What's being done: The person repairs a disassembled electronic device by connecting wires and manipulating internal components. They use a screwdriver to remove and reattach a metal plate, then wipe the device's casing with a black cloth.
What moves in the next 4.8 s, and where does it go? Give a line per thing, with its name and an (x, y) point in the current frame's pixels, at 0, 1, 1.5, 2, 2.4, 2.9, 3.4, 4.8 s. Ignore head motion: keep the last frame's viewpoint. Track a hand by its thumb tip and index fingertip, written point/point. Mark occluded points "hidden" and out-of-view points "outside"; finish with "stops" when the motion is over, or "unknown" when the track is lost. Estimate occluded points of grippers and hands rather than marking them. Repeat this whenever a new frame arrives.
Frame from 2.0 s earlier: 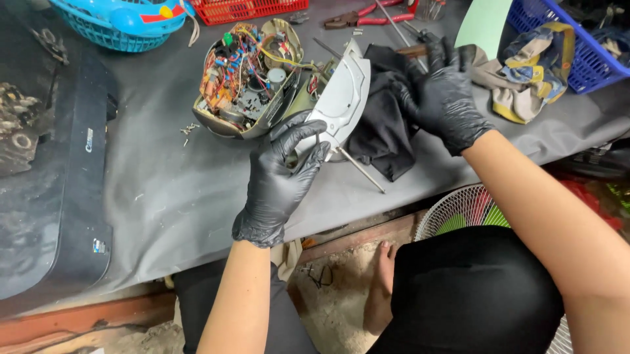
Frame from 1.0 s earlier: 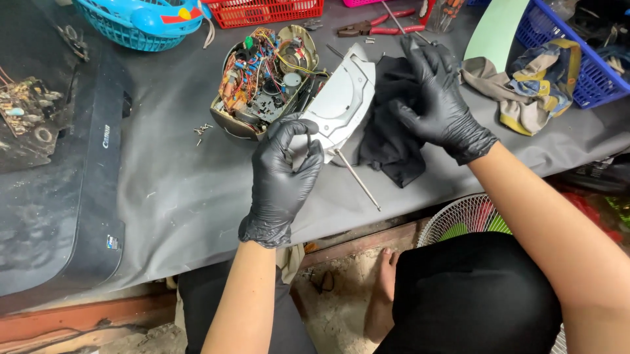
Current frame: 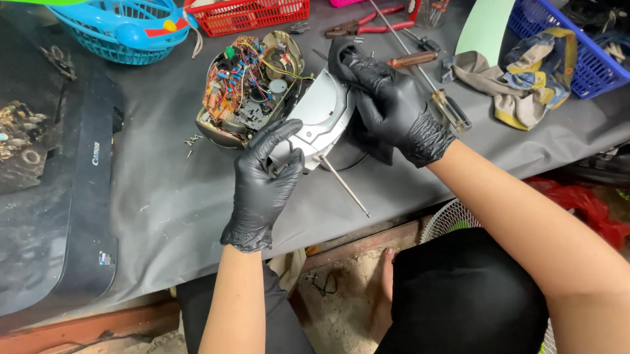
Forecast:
silver radio casing half with antenna: (320, 116) (318, 125) (322, 114) (323, 115) (318, 118) (354, 101) (359, 95) (377, 75)
black cloth: (362, 93) (354, 86) (372, 118) (393, 155) stops
black power cord: (352, 164) (352, 164) (352, 164) (352, 164) (352, 164) (335, 172) (347, 148) (357, 152)
left hand: (300, 154)/(302, 129) (310, 162)/(311, 137) (311, 161)/(312, 137) (306, 160)/(309, 139) (305, 156)/(294, 123) (303, 152)/(281, 107) (324, 149)/(273, 103) (344, 158)/(344, 156)
right hand: (364, 93)/(346, 66) (351, 97)/(337, 75) (369, 85)/(359, 82) (382, 108)/(400, 28) (340, 132)/(306, 106) (367, 121)/(364, 66) (382, 111)/(377, 75) (421, 74)/(419, 71)

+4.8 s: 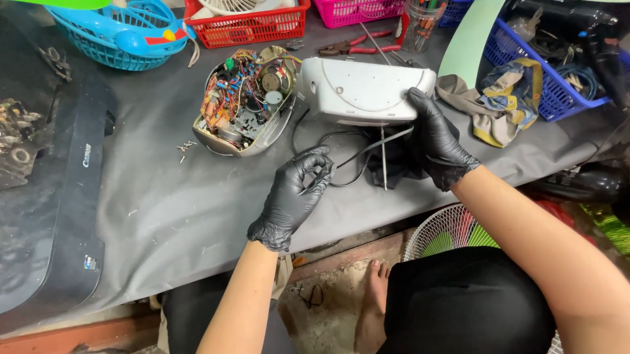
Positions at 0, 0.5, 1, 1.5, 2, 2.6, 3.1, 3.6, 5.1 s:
silver radio casing half with antenna: (364, 90) (351, 102) (348, 111) (355, 107) (353, 107) (358, 106) (364, 113) (353, 105) (326, 118)
black power cord: (345, 162) (342, 169) (339, 174) (339, 174) (339, 174) (337, 174) (318, 168) (319, 174) (285, 142)
left hand: (333, 168)/(333, 166) (320, 151)/(283, 120) (314, 153)/(282, 120) (310, 156)/(282, 118) (306, 156)/(280, 122) (310, 155)/(282, 123) (336, 183)/(315, 132) (318, 174)/(317, 141) (252, 146)/(202, 130)
right hand: (406, 91)/(403, 89) (397, 92)/(396, 86) (379, 120)/(402, 79) (393, 106)/(425, 50) (390, 115)/(421, 47) (392, 114)/(415, 55) (361, 169)/(393, 82) (342, 159)/(373, 96) (318, 181)/(317, 143)

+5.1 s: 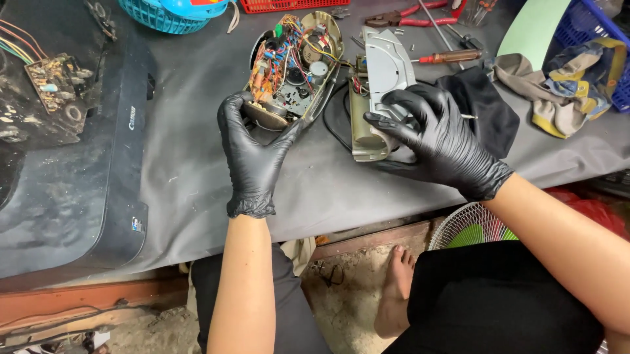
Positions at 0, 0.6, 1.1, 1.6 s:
black cloth: (477, 110) (457, 124) (442, 131) (417, 143)
radio half with circuit board and wires: (292, 72) (297, 73) (305, 79) (299, 75)
left hand: (303, 119)/(254, 98) (290, 124)/(260, 114) (276, 110)/(261, 110) (273, 117)/(266, 119)
right hand: (374, 161)/(378, 120) (459, 103)/(462, 76) unknown

